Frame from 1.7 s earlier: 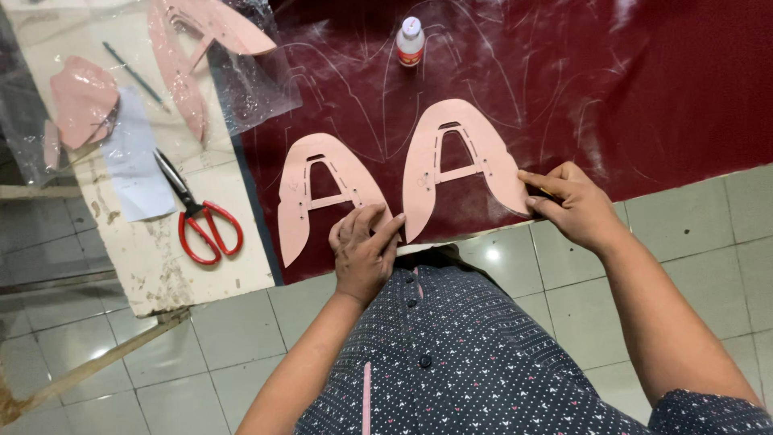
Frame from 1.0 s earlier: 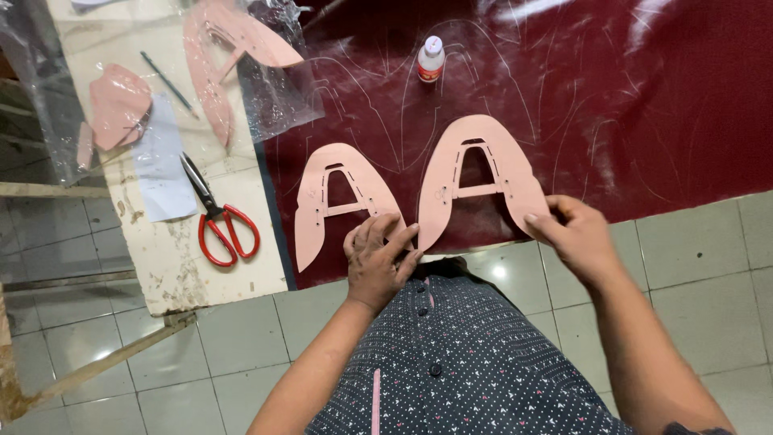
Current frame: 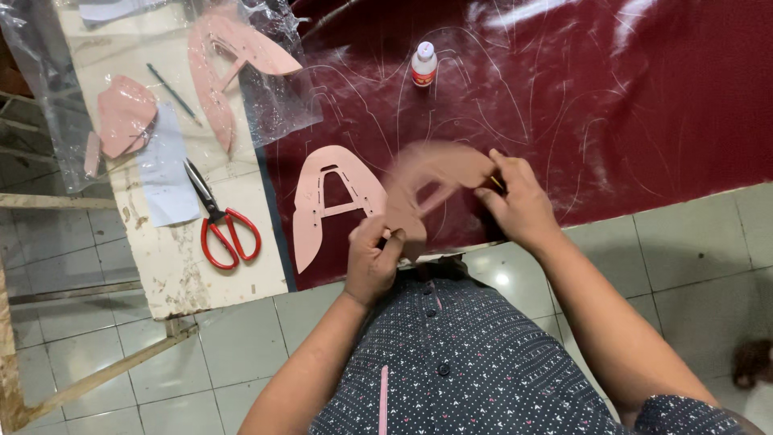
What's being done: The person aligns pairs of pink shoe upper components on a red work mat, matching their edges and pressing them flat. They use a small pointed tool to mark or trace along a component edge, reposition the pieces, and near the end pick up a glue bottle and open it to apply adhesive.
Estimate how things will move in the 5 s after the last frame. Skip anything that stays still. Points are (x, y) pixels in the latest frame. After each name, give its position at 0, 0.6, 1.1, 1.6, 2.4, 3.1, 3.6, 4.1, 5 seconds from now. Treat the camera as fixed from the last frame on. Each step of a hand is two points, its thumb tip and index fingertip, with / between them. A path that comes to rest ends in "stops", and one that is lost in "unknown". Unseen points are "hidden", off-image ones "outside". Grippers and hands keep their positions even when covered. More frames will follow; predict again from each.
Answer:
pink A-shaped shoe template: (437, 197) (466, 184) (469, 185) (467, 186) (469, 186) (468, 189) (526, 172) (461, 205) (468, 187)
pink A-shaped shoe template: (342, 208) (318, 213) stops
thin yellow marking tool: (496, 182) (545, 201) (551, 206) (551, 209) (550, 210) (545, 206) (626, 202) hidden hidden
left hand: (404, 235)/(405, 226) (415, 252)/(406, 217) (420, 253)/(414, 219) (408, 245)/(412, 219) (417, 249)/(414, 221) (416, 249)/(413, 221) (417, 247)/(414, 219) (410, 248)/(407, 215) (418, 233)/(414, 198)
right hand: (481, 194)/(493, 156) (526, 202)/(534, 193) (535, 207)/(537, 191) (539, 213)/(530, 194) (535, 216)/(530, 194) (516, 219)/(532, 200) (574, 203)/(577, 169) (488, 235)/(508, 193) (523, 210)/(524, 180)

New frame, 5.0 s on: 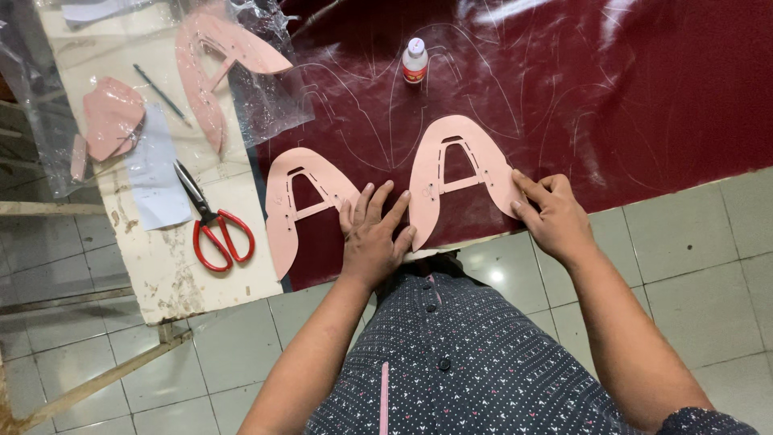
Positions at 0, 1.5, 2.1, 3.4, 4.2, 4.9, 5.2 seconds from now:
thin yellow marking tool: hidden (559, 184) (559, 184) (541, 202) hidden hidden hidden
right hand: (516, 205)/(517, 175) (530, 204)/(541, 183) (529, 205)/(541, 184) (528, 205)/(519, 180) (526, 231)/(520, 178) stops

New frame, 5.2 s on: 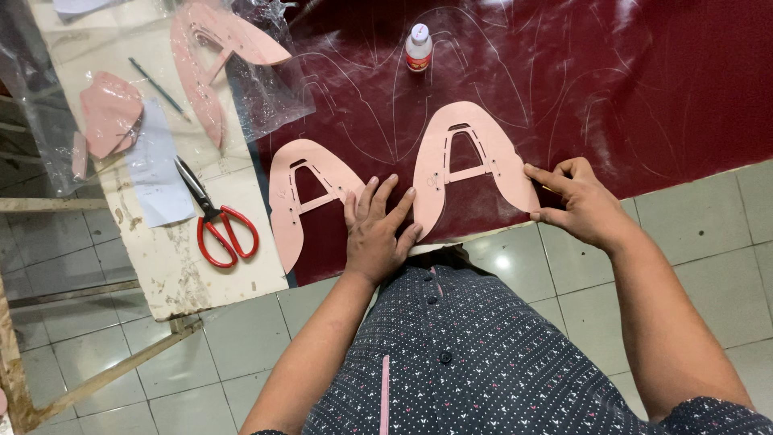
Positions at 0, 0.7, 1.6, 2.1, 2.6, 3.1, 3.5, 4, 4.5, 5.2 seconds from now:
pink A-shaped shoe template: (467, 173) (466, 174) (464, 178) (469, 169) (472, 145) (470, 148) (464, 152) (462, 156) stops
pink A-shaped shoe template: (318, 202) (318, 202) (318, 202) (326, 200) (329, 172) (323, 179) (315, 184) (309, 192) (309, 199) (309, 199)
thin yellow marking tool: hidden hidden hidden (515, 165) (520, 130) (529, 171) (543, 173) (558, 175) stops
left hand: (421, 228)/(414, 195) (420, 229)/(413, 194) (416, 234)/(411, 199) (355, 207)/(324, 182) (6, 425)/outside (412, 225)/(404, 201) (417, 220)/(407, 188) (412, 222)/(408, 193) stops
right hand: (533, 221)/(527, 169) (547, 196)/(533, 174) (535, 209)/(526, 179) (517, 179)/(524, 165) (493, 152)/(494, 133) (514, 175)/(513, 154) (527, 163)/(523, 149) (528, 188)/(522, 160) (529, 186)/(522, 159) (536, 186)/(522, 162)

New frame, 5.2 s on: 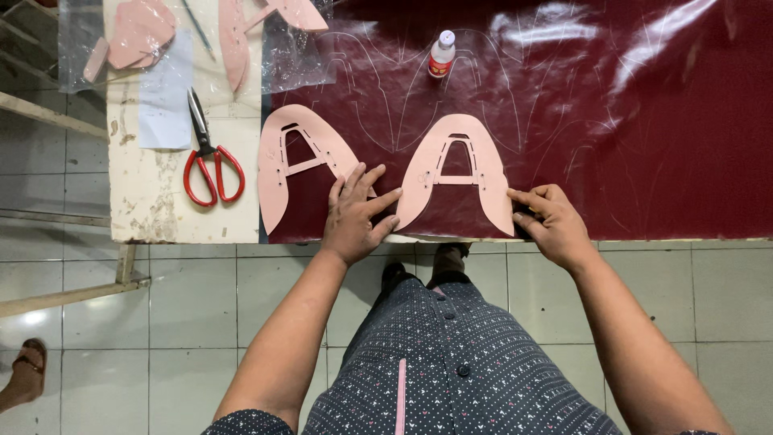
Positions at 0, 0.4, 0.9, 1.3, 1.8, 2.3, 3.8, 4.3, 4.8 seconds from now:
left hand: (398, 222)/(401, 194) (396, 222)/(400, 195) (396, 219)/(401, 195) (395, 220)/(399, 196) (385, 209)/(399, 194) (396, 220)/(400, 197) stops

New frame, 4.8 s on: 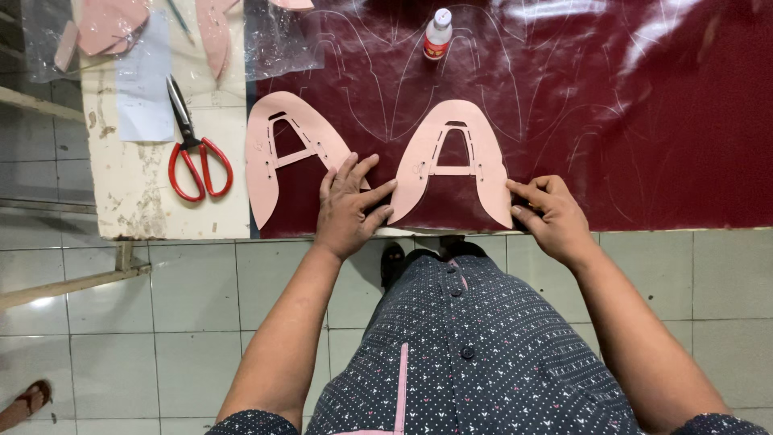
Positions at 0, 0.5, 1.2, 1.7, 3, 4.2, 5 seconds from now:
pink A-shaped shoe template: (452, 170) (452, 170) (451, 172) (451, 172) (457, 174) (461, 189) (603, 104)
thin yellow marking tool: hidden hidden hidden hidden (498, 201) (520, 217) hidden
left hand: (392, 212)/(396, 187) (393, 212)/(396, 187) (391, 214)/(394, 189) (390, 214)/(392, 188) (439, 213)/(447, 174) (391, 253)/(401, 217) (301, 239)/(283, 214)
right hand: (513, 212)/(509, 184) (511, 213)/(509, 184) (509, 215)/(508, 186) (509, 218)/(507, 187) (492, 206)/(502, 200) (494, 218)/(513, 209) (526, 229)/(513, 228)

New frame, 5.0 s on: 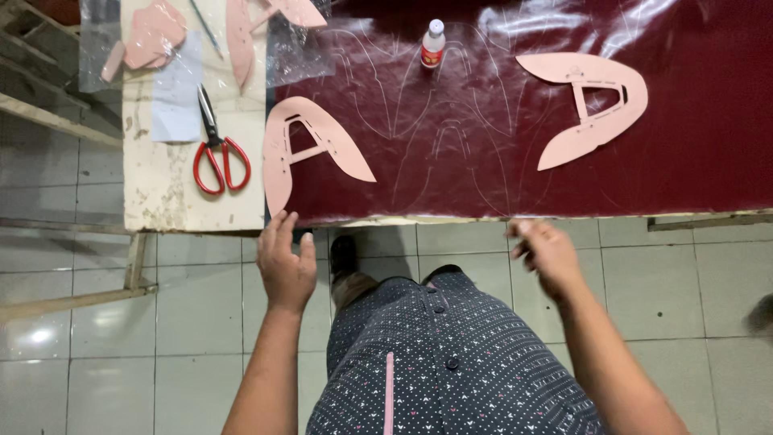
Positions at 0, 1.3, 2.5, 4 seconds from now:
pink A-shaped shoe template: (308, 152) (339, 159) (334, 162) (334, 164)
left hand: (309, 235)/(294, 211) (296, 213)/(297, 190) (297, 222)/(300, 206) (297, 221)/(300, 208)
right hand: (522, 225)/(510, 226) (412, 226)/(415, 202) (416, 228)/(413, 211) (417, 233)/(413, 216)

